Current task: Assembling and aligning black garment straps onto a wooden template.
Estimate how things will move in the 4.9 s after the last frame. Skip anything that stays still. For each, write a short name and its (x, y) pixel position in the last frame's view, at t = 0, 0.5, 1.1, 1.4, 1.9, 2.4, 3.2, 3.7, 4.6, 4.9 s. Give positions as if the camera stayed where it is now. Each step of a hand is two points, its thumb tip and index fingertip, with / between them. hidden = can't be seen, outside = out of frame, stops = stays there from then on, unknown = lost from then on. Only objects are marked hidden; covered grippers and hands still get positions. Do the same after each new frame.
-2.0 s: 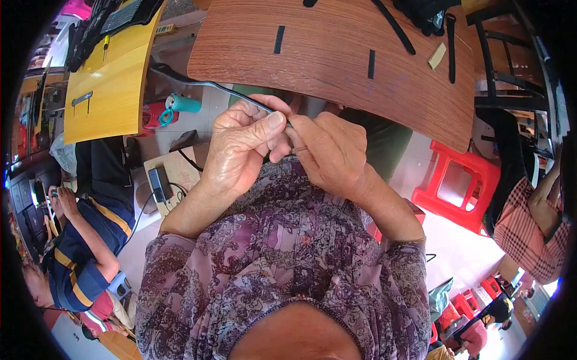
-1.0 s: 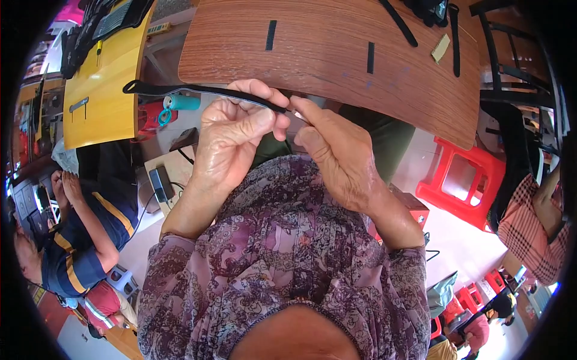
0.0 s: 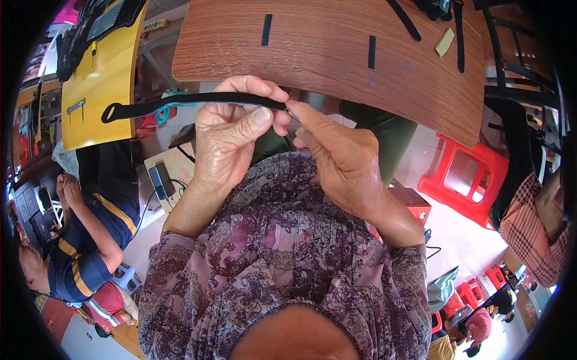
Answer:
black hook-and-loop strap with buckle: (193, 98) (186, 110) (189, 109) (188, 109) (185, 111) (192, 161) (191, 160) (189, 73) (207, 42) (209, 50)
black hook-and-loop strap with buckle: (193, 100) (186, 111) (189, 110) (188, 109) (185, 113) (192, 161) (191, 160) (189, 74) (207, 42) (209, 51)
small screwdriver with clear blue handle: (296, 118) (296, 115) (294, 111) (292, 112) (290, 116) (285, 121) (284, 113) (280, 96) stops
left hand: (261, 107)/(265, 89) (272, 113)/(274, 95) (277, 113)/(279, 95) (276, 113)/(280, 95) (269, 115)/(275, 101) (272, 120)/(270, 110) (273, 108)/(271, 94) (258, 89)/(265, 82) (254, 84)/(255, 79) (261, 79)/(260, 70)
right hand: (303, 133)/(293, 101) (313, 127)/(303, 104) (302, 126)/(312, 101) (298, 129)/(310, 104) (301, 133)/(311, 107) (302, 146)/(307, 132) (296, 121)/(286, 100) (303, 112)/(277, 84) (290, 109)/(267, 85) (301, 104)/(280, 77)

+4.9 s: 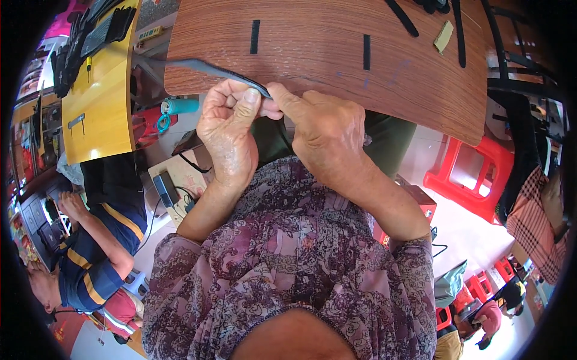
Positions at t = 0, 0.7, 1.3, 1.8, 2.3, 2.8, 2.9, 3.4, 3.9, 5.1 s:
black hook-and-loop strap with buckle: (197, 64) (224, 40) (252, 34) (230, 40) (205, 42) (204, 53) (211, 56) (214, 55) (209, 57) (209, 61)
black hook-and-loop strap with buckle: (197, 65) (224, 40) (252, 34) (230, 40) (205, 43) (204, 54) (211, 57) (214, 56) (209, 59) (209, 63)
small screwdriver with clear blue handle: (271, 105) (273, 102) (281, 109) (282, 107) (267, 109) (275, 107) (277, 107) (286, 105) (277, 116) (285, 112)
left hand: (251, 90)/(251, 80) (249, 92)/(260, 88) (250, 90)/(259, 80) (263, 102)/(256, 82) (252, 101)/(259, 85) (248, 100)/(257, 86) (248, 101)/(257, 90) (246, 99)/(253, 95) (264, 117)/(267, 118) (265, 121)/(265, 121)
right hand: (296, 112)/(271, 86) (285, 123)/(287, 94) (296, 116)/(275, 79) (288, 112)/(264, 88) (283, 111)/(260, 97) (281, 119)/(261, 95) (273, 129)/(263, 97) (279, 112)/(277, 92) (284, 124)/(281, 114) (273, 124)/(291, 127)

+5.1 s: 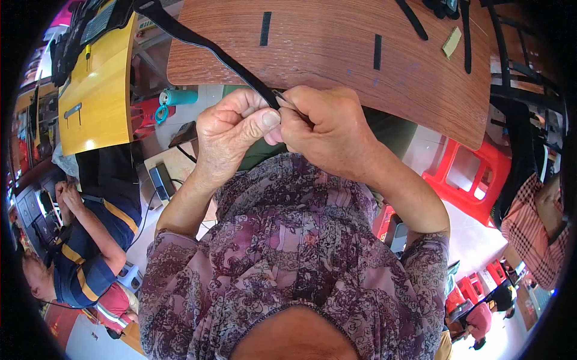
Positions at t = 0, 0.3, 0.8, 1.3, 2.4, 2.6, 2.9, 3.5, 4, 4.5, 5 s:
black hook-and-loop strap with buckle: (216, 50) (213, 55) (212, 54) (197, 55) (249, 61) (253, 53) (272, 58) (280, 116) (342, 107) (374, 120) (309, 97)
black hook-and-loop strap with buckle: (216, 52) (213, 57) (212, 55) (197, 56) (248, 61) (252, 53) (272, 58) (274, 103) (339, 108) (283, 120) (189, 83)
small screwdriver with clear blue handle: (293, 106) (295, 115) (300, 100) (273, 120) (315, 133) (323, 109) (348, 122) (395, 150) hidden hidden hidden
left hand: (273, 115)/(272, 115) (276, 121)/(268, 122) (250, 96)/(253, 99) (262, 115)/(257, 116) (262, 159)/(248, 150) (274, 140)/(268, 137) (282, 155)/(284, 155) (273, 185)/(266, 175) (297, 155)/(322, 125) (246, 121)/(253, 109) (170, 103)/(191, 76)
right hand: (281, 119)/(298, 122) (286, 122)/(298, 125) (277, 107)/(288, 121) (270, 132)/(288, 125) (284, 154)/(297, 152) (282, 159)/(296, 139) (281, 181)/(313, 155) (356, 178)/(378, 169) (308, 203)/(328, 195) (431, 139)/(443, 140) (506, 125)/(511, 134)

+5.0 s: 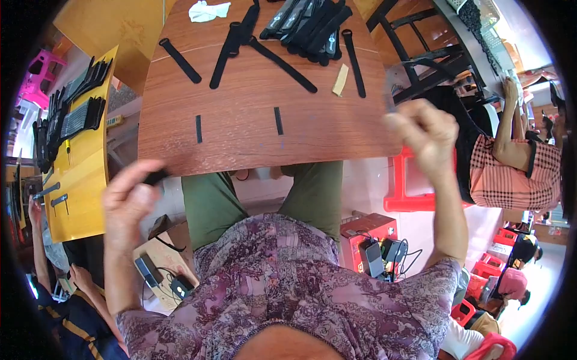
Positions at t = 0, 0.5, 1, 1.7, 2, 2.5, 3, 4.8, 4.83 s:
black hook-and-loop strap with buckle: (228, 171) (177, 171) (180, 168) (167, 168) (146, 152) (133, 86) (114, 121) (223, 148) (224, 148)
black hook-and-loop strap with buckle: (155, 176) (251, 189) (251, 187) (243, 165) (229, 149) (213, 93) stops
small screwdriver with clear blue handle: hidden hidden (330, 72) (337, 90) stops
left hand: (146, 190)/(156, 172) (220, 173)/(223, 182) (224, 171)/(231, 184) (195, 158)/(212, 172) (172, 142)/(190, 157) (165, 82)/(166, 91) (142, 106)/(150, 114) (184, 155)/(187, 148) (190, 159)/(192, 151)
right hand: (391, 119)/(400, 122) (276, 195)/(289, 180) (328, 79)/(333, 75) (294, 98)/(291, 86) (257, 140)/(251, 143) (248, 84)/(251, 88) (249, 85)/(253, 86) (286, 139)/(281, 136) (286, 138)/(282, 135)

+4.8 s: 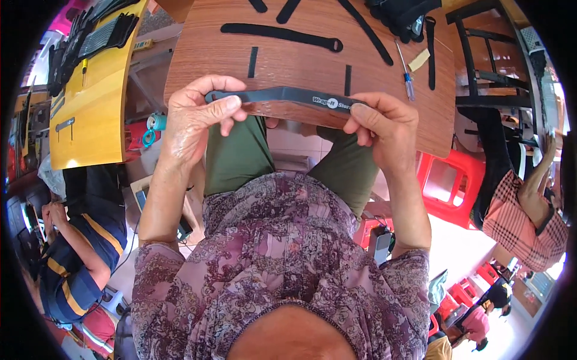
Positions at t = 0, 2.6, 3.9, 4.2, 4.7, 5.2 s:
black hook-and-loop strap with buckle: (283, 94) (296, 65) stops
left hand: (238, 95)/(241, 87) (243, 62)/(236, 63) (243, 58)/(238, 61) stops
right hand: (357, 105)/(350, 100) (362, 73)/(359, 71) stops

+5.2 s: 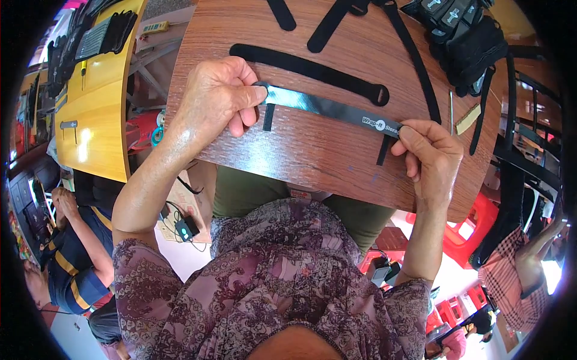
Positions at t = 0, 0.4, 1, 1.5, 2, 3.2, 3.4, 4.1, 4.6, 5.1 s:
black hook-and-loop strap with buckle: (312, 68) (312, 68) (312, 68) (312, 68) (312, 68) (312, 68) (312, 68) (312, 68) (312, 68) (335, 70)
left hand: (262, 91)/(255, 96) (262, 92)/(256, 96) (256, 88)/(251, 94) (255, 88)/(251, 94) (264, 88)/(255, 87) (256, 79)/(234, 77) (257, 86)/(236, 81) (292, 137)/(285, 84) (286, 141)/(288, 87) (294, 61)/(299, 37)
right hand: (407, 128)/(402, 125) (407, 128)/(403, 125) (400, 126)/(399, 122) (400, 127)/(406, 127) (400, 122)/(405, 123) (397, 116)/(405, 118) (396, 117)/(408, 119) (374, 147)/(404, 120) (352, 155)/(375, 125) (382, 84)/(391, 76)

